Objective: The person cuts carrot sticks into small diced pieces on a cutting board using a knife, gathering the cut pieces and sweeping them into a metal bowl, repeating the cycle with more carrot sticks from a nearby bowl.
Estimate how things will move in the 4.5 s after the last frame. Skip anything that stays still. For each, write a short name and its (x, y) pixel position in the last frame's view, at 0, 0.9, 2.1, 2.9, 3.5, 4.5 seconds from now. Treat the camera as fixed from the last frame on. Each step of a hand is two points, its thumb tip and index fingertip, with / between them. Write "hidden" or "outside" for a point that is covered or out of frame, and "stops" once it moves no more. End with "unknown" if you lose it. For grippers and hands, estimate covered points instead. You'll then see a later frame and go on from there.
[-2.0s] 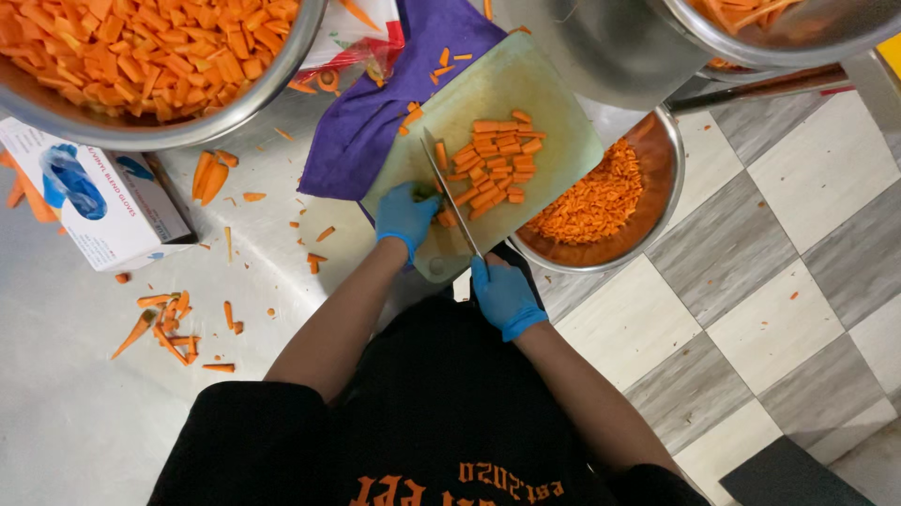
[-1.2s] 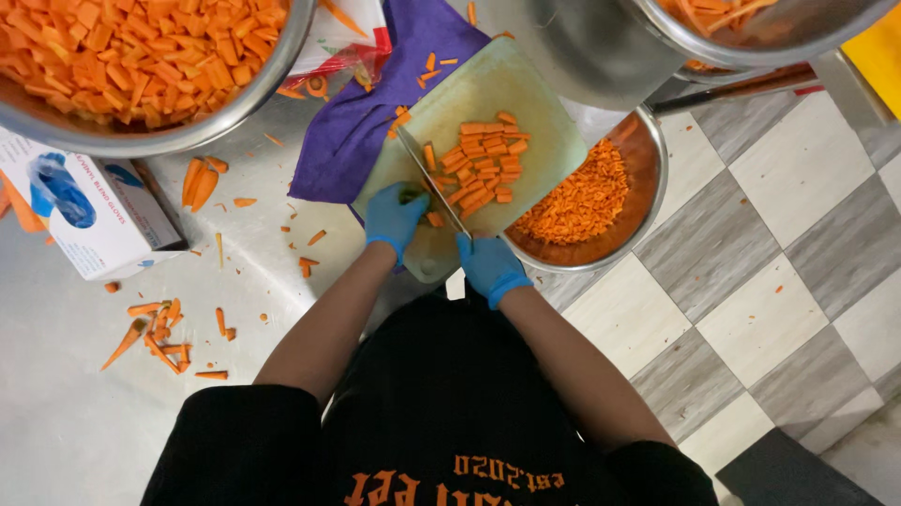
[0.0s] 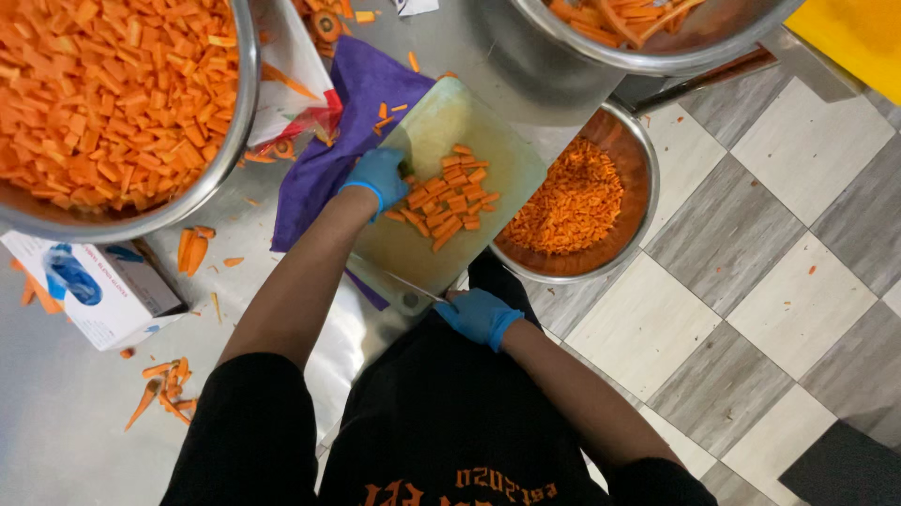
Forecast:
kitchen knife: (412, 287) (397, 274) (453, 229) (415, 243) (468, 223) (417, 243)
short carrot stick: hidden (356, 165) (420, 241) (420, 239) (449, 236) (409, 251)
left hand: (410, 183)/(406, 163) (372, 190)/(359, 185) (416, 244)/(410, 237) (414, 243)/(403, 234) (450, 249)/(440, 235) (413, 251)/(412, 249)
right hand: (437, 306)/(449, 307) (417, 302)/(427, 303) (469, 280)/(476, 288) (436, 296)/(455, 298) (481, 278)/(478, 295) (441, 293)/(451, 301)

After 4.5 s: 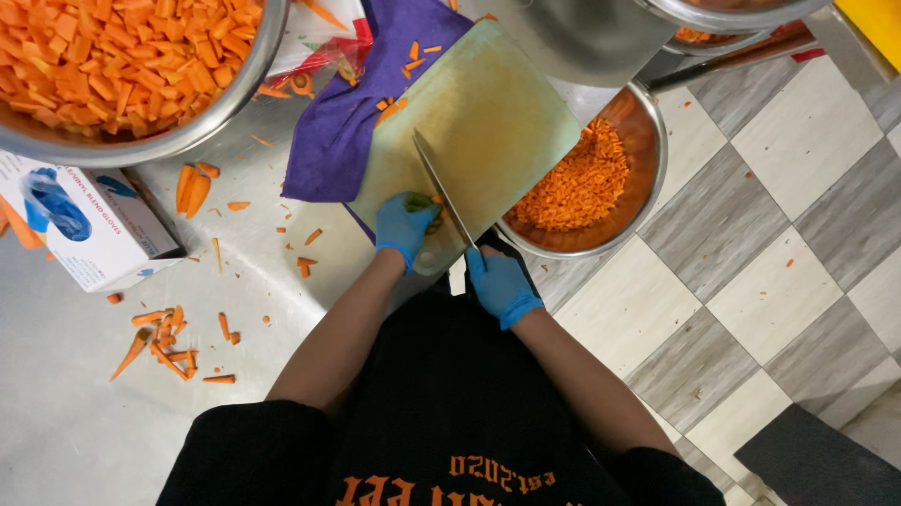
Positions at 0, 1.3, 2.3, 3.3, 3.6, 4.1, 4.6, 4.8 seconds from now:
kitchen knife: (446, 197) (537, 203) (743, 204) (507, 131) (512, 129) (512, 114) (502, 144) (499, 148)
short carrot stick: (435, 205) (479, 182) hidden hidden hidden hidden hidden hidden
long carrot stick: hidden hidden outside (486, 123) (486, 124) (487, 124) (499, 137) (498, 141)
left hand: (440, 206)/(437, 204) (494, 203)/(472, 142) outside (492, 108)/(485, 112) (487, 104)/(483, 114) (487, 103)/(487, 113) (492, 151)/(495, 59) (492, 149)/(502, 58)
right hand: (469, 250)/(476, 260) (550, 255)/(542, 280) (727, 246)/(704, 257) (546, 175)/(544, 192) (557, 164)/(559, 184) (556, 140)/(545, 162) (532, 166)/(549, 177) (528, 172)/(546, 182)

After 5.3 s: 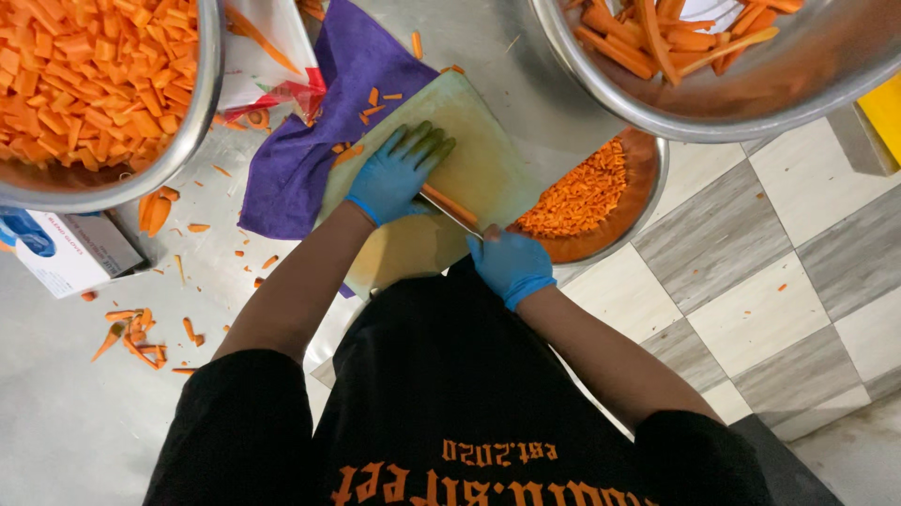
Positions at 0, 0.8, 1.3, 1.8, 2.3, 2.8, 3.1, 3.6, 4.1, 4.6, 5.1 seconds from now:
kitchen knife: (448, 212) (472, 210) (613, 236) (650, 278) (645, 258) (643, 274) (547, 242) (485, 247) (483, 197) (482, 167) (476, 181)
long carrot stick: (448, 202) (467, 196) (452, 189) (452, 189) (452, 189) (452, 189) (452, 189) (447, 177) (460, 183) (471, 187) (470, 189)
bunch of carrot sticks: hidden hidden hidden (659, 58) (665, 39) (507, 101) (450, 227) (441, 211) stops
thick carrot stick: hidden hidden hidden hidden hidden (428, 179) (416, 209) (402, 244) stops
left hand: (434, 214)/(451, 140) (437, 214)/(454, 179) (569, 165)/(579, 141) (637, 45)/outside (692, 17)/(687, 17) (520, 130)/(505, 101) (443, 237)/(437, 227) (416, 196)/(415, 176) (439, 193)/(445, 189) (456, 178)/(441, 147) (457, 178)/(440, 151)
right hand: (470, 236)/(494, 243) (512, 256)/(510, 252) (613, 287)/(602, 295) (635, 321)/(621, 331) (635, 306)/(622, 319) (631, 323)/(619, 333) (550, 300)/(546, 309) (483, 298)/(485, 305) (510, 264)/(509, 265) (523, 224)/(525, 229) (517, 233)/(517, 229)

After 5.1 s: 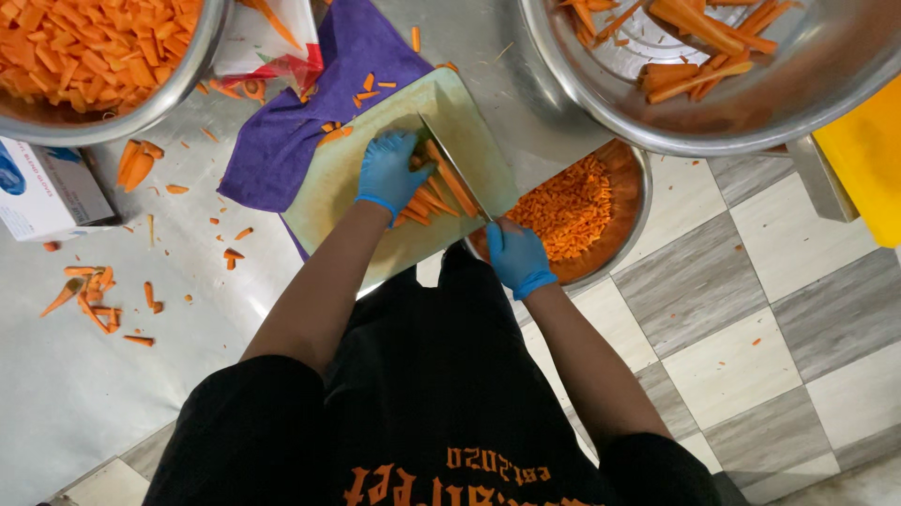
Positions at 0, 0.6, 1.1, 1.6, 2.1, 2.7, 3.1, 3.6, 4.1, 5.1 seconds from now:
kitchen knife: (458, 171) (457, 176) (461, 182) (461, 196) (450, 193) (453, 184) (447, 179) (499, 163) (383, 181) (483, 200)
long carrot stick: (452, 181) (451, 182) (460, 198) (446, 178) (446, 178) (446, 178) (446, 178) (446, 178) (416, 173) (428, 184)
thick carrot stick: (380, 229) (380, 229) (380, 229) (380, 229) (388, 234) (356, 184) (463, 223) (366, 203) (416, 224) (314, 215)
left hand: (438, 163)/(424, 133) (434, 166)/(424, 136) (465, 222)/(473, 141) (367, 187)/(357, 169) (381, 234)/(378, 209) (354, 210)/(354, 198) (451, 238)/(445, 220) (387, 232)/(362, 208) (411, 243)/(392, 221) (395, 228)/(372, 175)
right hand: (491, 226)/(493, 225) (489, 228)/(495, 238) (486, 226)/(498, 236) (477, 233)/(487, 230) (487, 234)/(499, 238) (481, 235)/(490, 239) (480, 223)/(475, 258) (498, 226)/(501, 223) (433, 205)/(429, 189) (468, 261)/(483, 249)

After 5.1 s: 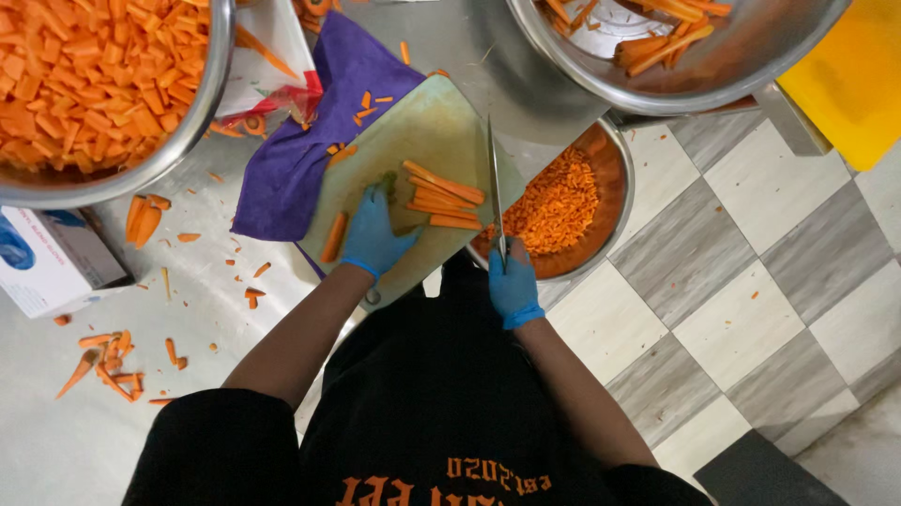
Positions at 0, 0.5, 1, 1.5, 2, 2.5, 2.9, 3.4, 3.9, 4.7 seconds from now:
kitchen knife: (497, 190) (496, 193) (476, 199) (470, 190) (446, 177) (443, 161) (426, 180) (411, 188) (414, 178) (391, 178)
left hand: (419, 231)/(390, 183) (440, 238)/(439, 173) (441, 238)/(430, 183) (441, 225)/(425, 178) (441, 218)/(431, 192) (442, 218)/(429, 185) (435, 226)/(418, 183) (402, 232)/(396, 198) (390, 227)/(395, 208) (380, 211)/(375, 192)
right hand: (494, 251)/(504, 237) (489, 250)/(499, 240) (483, 258)/(489, 250) (475, 256)/(485, 244) (462, 243)/(475, 245) (461, 218)/(473, 224) (445, 238)/(460, 239) (435, 248)/(449, 252) (433, 224)/(445, 232) (409, 232)/(426, 230)

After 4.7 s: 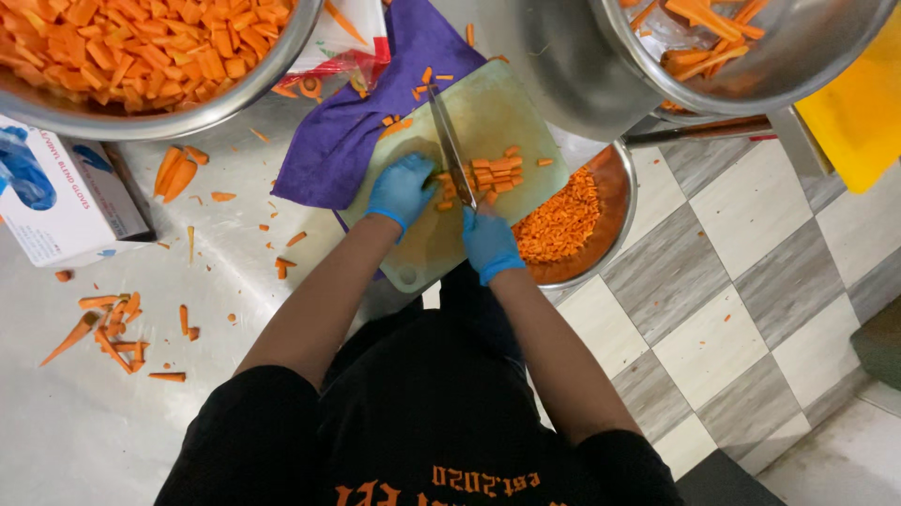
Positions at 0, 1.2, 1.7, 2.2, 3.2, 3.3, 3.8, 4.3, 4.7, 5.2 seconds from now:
kitchen knife: (452, 152) (525, 194) (484, 203) (478, 186) (523, 183) (524, 184) (556, 164) (544, 167) (535, 177) (509, 173)
thick carrot stick: hidden (471, 196) (472, 197) (471, 197) (497, 178) (498, 177) (502, 170) (501, 181) (521, 182) (518, 182)
left hand: (438, 183)/(436, 163) (475, 205)/(470, 205) (473, 195)/(470, 188) (474, 193)/(472, 183) (511, 209)/(503, 180) (517, 202)/(507, 178) (523, 171)/(503, 163) (511, 201)/(497, 178) (525, 209)/(503, 179) (508, 204)/(496, 184)
right hand: (465, 207)/(479, 207) (524, 249)/(522, 257) (493, 258)/(498, 265) (484, 239)/(492, 243) (531, 221)/(513, 244) (533, 223)/(513, 245) (565, 207)/(552, 230) (568, 218)/(572, 222) (566, 224)/(575, 219) (545, 220)/(552, 213)

